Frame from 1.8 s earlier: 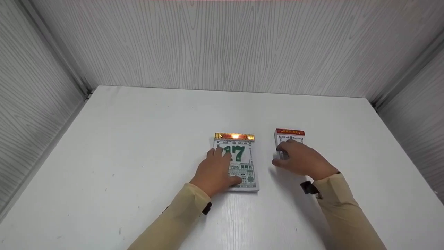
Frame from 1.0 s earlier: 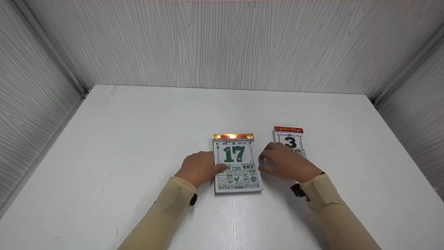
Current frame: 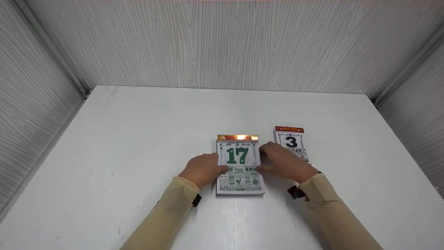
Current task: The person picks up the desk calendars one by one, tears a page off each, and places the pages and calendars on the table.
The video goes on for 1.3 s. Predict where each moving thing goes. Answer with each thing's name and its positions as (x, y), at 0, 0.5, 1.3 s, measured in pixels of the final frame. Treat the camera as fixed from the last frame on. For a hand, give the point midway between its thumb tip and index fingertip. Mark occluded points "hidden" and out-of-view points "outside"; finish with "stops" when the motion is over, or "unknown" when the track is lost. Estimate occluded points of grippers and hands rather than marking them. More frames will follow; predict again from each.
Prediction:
right hand: (254, 158) (253, 156) (252, 136)

